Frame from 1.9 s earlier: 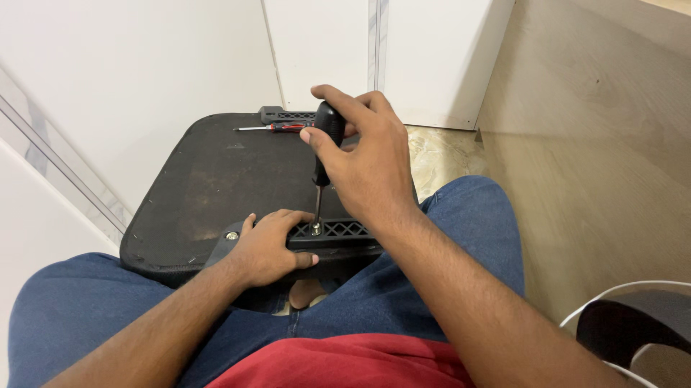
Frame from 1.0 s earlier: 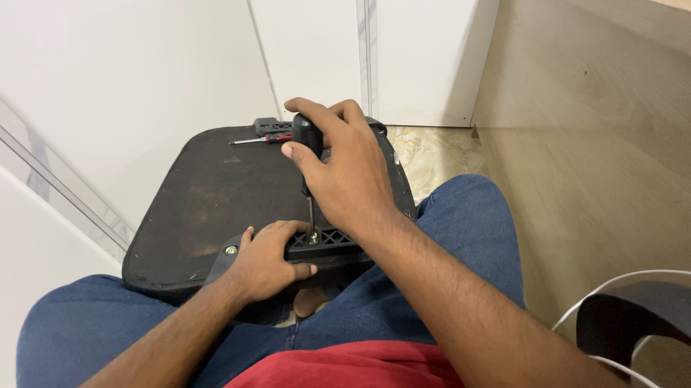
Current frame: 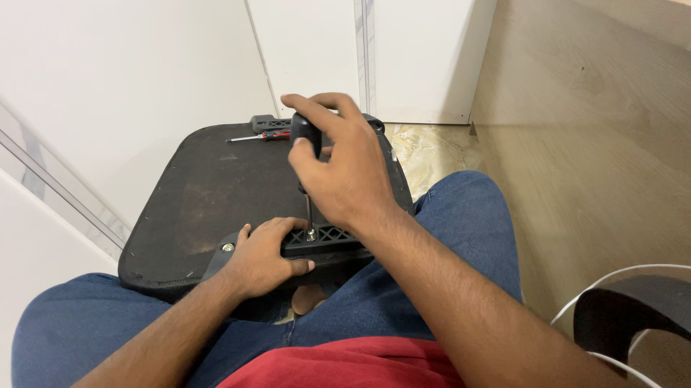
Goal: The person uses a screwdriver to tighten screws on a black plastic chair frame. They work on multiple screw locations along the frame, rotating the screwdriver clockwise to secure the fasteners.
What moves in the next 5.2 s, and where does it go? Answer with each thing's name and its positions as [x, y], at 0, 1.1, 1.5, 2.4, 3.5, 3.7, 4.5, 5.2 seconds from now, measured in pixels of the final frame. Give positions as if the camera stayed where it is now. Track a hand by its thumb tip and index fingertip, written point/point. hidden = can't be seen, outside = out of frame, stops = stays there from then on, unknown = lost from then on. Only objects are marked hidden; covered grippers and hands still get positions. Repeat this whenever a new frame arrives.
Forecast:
black-handled screwdriver: [306, 157] [305, 157] [308, 155] [306, 152] [302, 157] [300, 155] [313, 147] [326, 146]
left hand: [309, 268]/[303, 228] [310, 270]/[302, 228] [310, 269]/[303, 227] [312, 264]/[304, 228] [306, 242]/[298, 224] [309, 235]/[299, 222] [319, 241]/[313, 231] [317, 242]/[311, 236]
right hand: [298, 139]/[282, 92] [288, 149]/[294, 110] [294, 139]/[302, 94] [301, 136]/[292, 88] [291, 145]/[292, 105] [286, 145]/[283, 106] [292, 141]/[302, 103] [318, 138]/[314, 93]

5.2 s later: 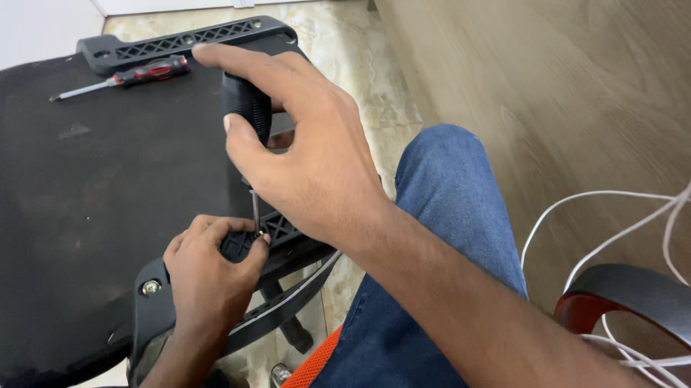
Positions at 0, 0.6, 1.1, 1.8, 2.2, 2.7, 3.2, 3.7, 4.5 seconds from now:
black-handled screwdriver: [249, 135] [246, 158] [254, 174] [246, 180] [233, 182] [254, 172] [251, 177] [254, 179] [238, 189]
silver screw: [262, 235] [271, 255] [270, 258] [268, 261] [268, 263] [265, 263] stops
left hand: [265, 240]/[253, 232] [268, 257]/[253, 248] [272, 255]/[257, 248] [276, 257]/[262, 251] [275, 261]/[259, 253] [272, 262]/[258, 257] [269, 270]/[260, 254] [271, 268]/[261, 252] [270, 270]/[265, 256]
right hand: [232, 124]/[198, 45] [234, 147]/[211, 81] [251, 159]/[209, 91] [212, 180]/[212, 115] [231, 182]/[181, 114] [240, 171]/[210, 99] [242, 171]/[208, 95] [252, 177]/[217, 91] [235, 183]/[190, 125]

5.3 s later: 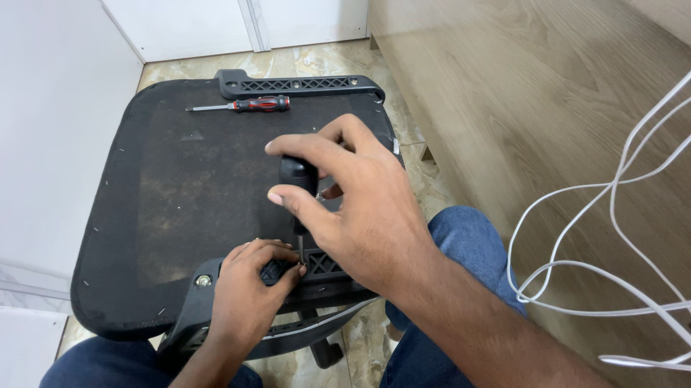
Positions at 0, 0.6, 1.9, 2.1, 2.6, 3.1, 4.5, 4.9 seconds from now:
left hand: [303, 270]/[294, 259] [303, 272]/[294, 258] [301, 270]/[293, 259] [302, 269]/[291, 257] [300, 270]/[294, 257] [298, 271]/[291, 256] [299, 284]/[257, 211] [282, 287]/[237, 227]
right hand: [279, 196]/[276, 149] [282, 191]/[271, 153] [271, 198]/[269, 160] [282, 193]/[268, 144] [290, 190]/[278, 132] [279, 189]/[273, 151] [293, 198]/[272, 118] [307, 199]/[278, 122]

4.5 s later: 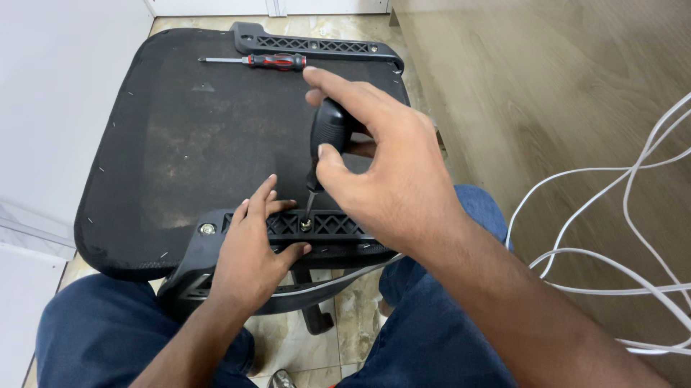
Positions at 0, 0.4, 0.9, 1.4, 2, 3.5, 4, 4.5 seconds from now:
black-handled screwdriver: [326, 149] [329, 149] [333, 148] [343, 154] [334, 157] [326, 155] [339, 161] [339, 158]
left hand: [305, 249]/[270, 170] [287, 249]/[249, 184] [287, 249]/[251, 197] stops
right hand: [316, 152]/[304, 60] [330, 154]/[310, 64] [326, 154]/[312, 69] [336, 156]/[339, 73] [323, 159]/[314, 103] [318, 162]/[305, 91] [317, 163]/[323, 96] [327, 167]/[337, 99]

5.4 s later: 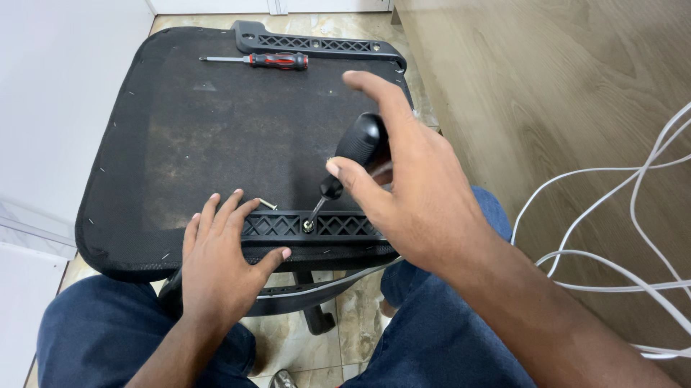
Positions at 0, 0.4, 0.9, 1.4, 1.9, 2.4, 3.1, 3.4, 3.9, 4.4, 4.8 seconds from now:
black-handled screwdriver: [350, 156] [341, 155] [339, 158] [335, 160] [335, 152] [341, 150] [334, 161] [335, 156] [333, 159] stops
right hand: [344, 171]/[355, 87] [326, 161]/[331, 70] [323, 168]/[323, 87] [321, 164]/[315, 102] [321, 151]/[317, 92] [344, 159]/[329, 84] [322, 168]/[316, 99] [337, 170]/[341, 68] [319, 175]/[324, 85] [316, 177]/[316, 111] [313, 176]/[310, 97]

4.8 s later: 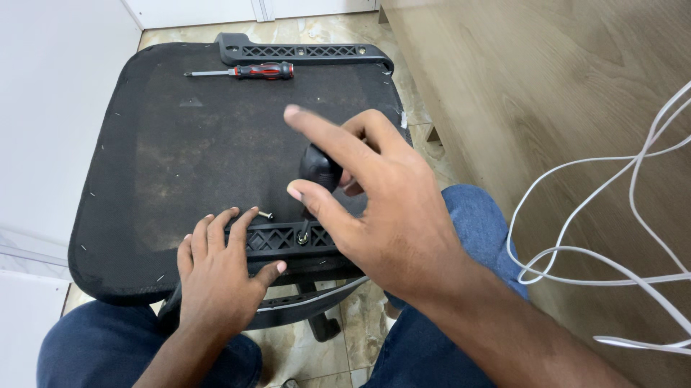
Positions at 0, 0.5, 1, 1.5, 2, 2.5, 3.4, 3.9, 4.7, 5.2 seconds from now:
black-handled screwdriver: [317, 177] [320, 180] [327, 178] [332, 185] [326, 176] [321, 171] [307, 178] [309, 170] [313, 163] [313, 166]
left hand: [283, 268]/[250, 209] [283, 269]/[251, 207] [282, 267]/[250, 208] [284, 266]/[251, 208] [287, 261]/[244, 203] [280, 255]/[248, 204] [282, 258]/[244, 200] [277, 261]/[245, 203] [311, 246]/[291, 183] [319, 243]/[314, 226]
right hand: [298, 192]/[290, 114] [298, 192]/[293, 124] [306, 188]/[310, 124] [301, 191]/[316, 144] [302, 186]/[318, 144] [301, 185]/[313, 144] [289, 189]/[282, 127] [303, 178]/[293, 115] [306, 165]/[299, 101] [313, 174]/[293, 118]

